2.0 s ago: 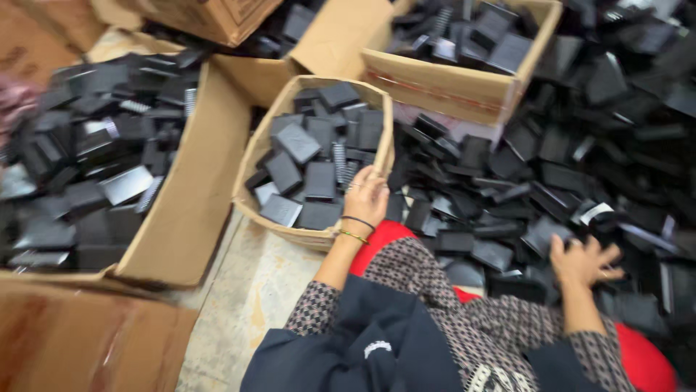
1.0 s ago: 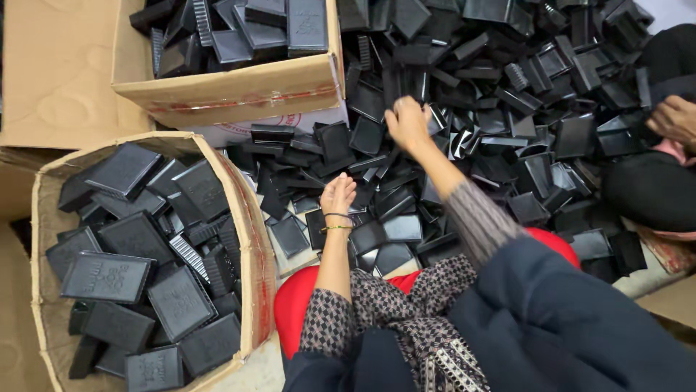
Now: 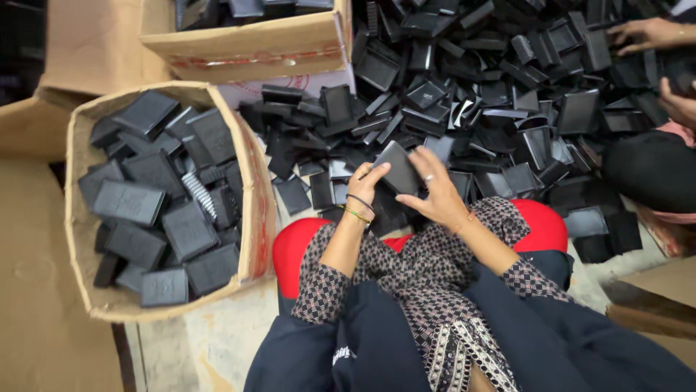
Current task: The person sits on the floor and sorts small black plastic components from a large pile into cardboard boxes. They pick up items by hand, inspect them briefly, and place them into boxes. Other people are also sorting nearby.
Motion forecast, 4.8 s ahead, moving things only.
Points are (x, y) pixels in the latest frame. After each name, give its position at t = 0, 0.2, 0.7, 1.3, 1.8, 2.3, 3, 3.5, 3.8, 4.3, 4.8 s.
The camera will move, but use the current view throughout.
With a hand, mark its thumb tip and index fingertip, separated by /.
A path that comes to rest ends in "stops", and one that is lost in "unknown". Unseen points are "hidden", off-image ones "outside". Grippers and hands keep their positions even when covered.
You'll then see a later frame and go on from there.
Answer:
black plastic case half: (383, 183) (361, 183) (351, 167) (352, 191) (207, 158) hidden hidden hidden hidden hidden hidden
black plastic case lid: (399, 169) (382, 182) (370, 188) (356, 192) (203, 159) (199, 176) stops
black plastic case half: hidden hidden hidden hidden hidden (345, 128) (362, 176) (374, 168) (353, 183) (372, 186) hidden
black plastic case lid: hidden hidden hidden hidden hidden hidden (424, 101) (388, 160) (365, 176) (377, 188) (148, 173)
left hand: (384, 162)/(382, 167) (336, 161)/(358, 157) (364, 165)/(349, 143) (346, 186)/(337, 172) (211, 166)/(166, 160) (359, 159)/(339, 149) (349, 152)/(352, 149) (369, 152)/(377, 152) (321, 148)/(347, 138) (357, 155)/(354, 165) (190, 181)/(166, 181)
right hand: (404, 192)/(419, 154) (388, 200)/(389, 167) (381, 193)/(373, 167) (377, 195)/(373, 181) (350, 196)/(343, 178) (341, 135)/(336, 115) (410, 110)/(418, 104) (393, 182)/(401, 150) (373, 184)/(369, 163) (379, 203)/(378, 186) (389, 144)/(391, 132)

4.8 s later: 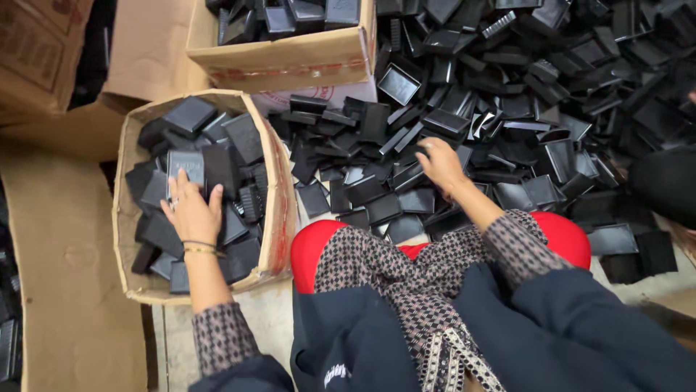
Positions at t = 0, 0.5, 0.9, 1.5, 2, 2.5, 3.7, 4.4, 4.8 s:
black plastic case half: (411, 174) (395, 165) (380, 174) (401, 179) (384, 194) (389, 208) hidden hidden hidden
black plastic case lid: (398, 84) (398, 84) (398, 86) (415, 166) (397, 189) (393, 202) (179, 191) stops
black plastic case half: hidden hidden hidden hidden hidden hidden (357, 173) (398, 180) (384, 187)
black plastic case lid: hidden hidden hidden hidden hidden hidden (391, 113) (411, 159) (392, 179)
left hand: (220, 181)/(199, 180) (409, 185)/(373, 149) (383, 171)/(368, 155) (410, 166)/(417, 167) (351, 160)/(380, 155) (383, 184)/(374, 187) (338, 152)/(346, 145) (367, 151)/(397, 149) (356, 156)/(385, 159)
right hand: (409, 154)/(412, 142) (396, 169)/(401, 160) (391, 107)/(395, 94) (426, 185)/(435, 160) (395, 207)/(395, 181) (400, 217)/(403, 208) (398, 123)/(399, 104) (411, 166)/(415, 148) (400, 207)/(403, 173)

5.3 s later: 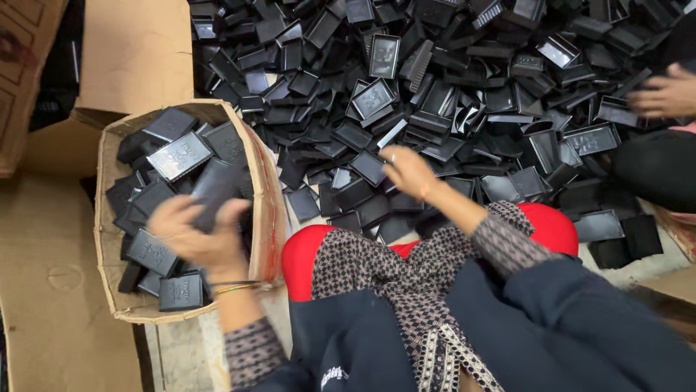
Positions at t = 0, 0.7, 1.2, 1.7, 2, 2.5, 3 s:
black plastic case half: hidden (410, 154) (361, 180) (385, 184) (374, 191) (385, 190) (152, 181)
black plastic case lid: (383, 56) (383, 56) (386, 70) (390, 168) (384, 176) (388, 185) (150, 176)
left hand: (249, 200)/(210, 212) (337, 179)/(290, 157) (342, 155)/(346, 156) (376, 153)/(386, 152) (346, 157)/(374, 151) (364, 159)/(362, 173) (182, 187)/(154, 181)
right hand: (381, 168)/(377, 153) (403, 161)/(406, 150) (375, 111)/(373, 86) (395, 194)/(401, 175) (393, 190)/(394, 172) (395, 206)/(399, 194) (405, 185)/(406, 167)

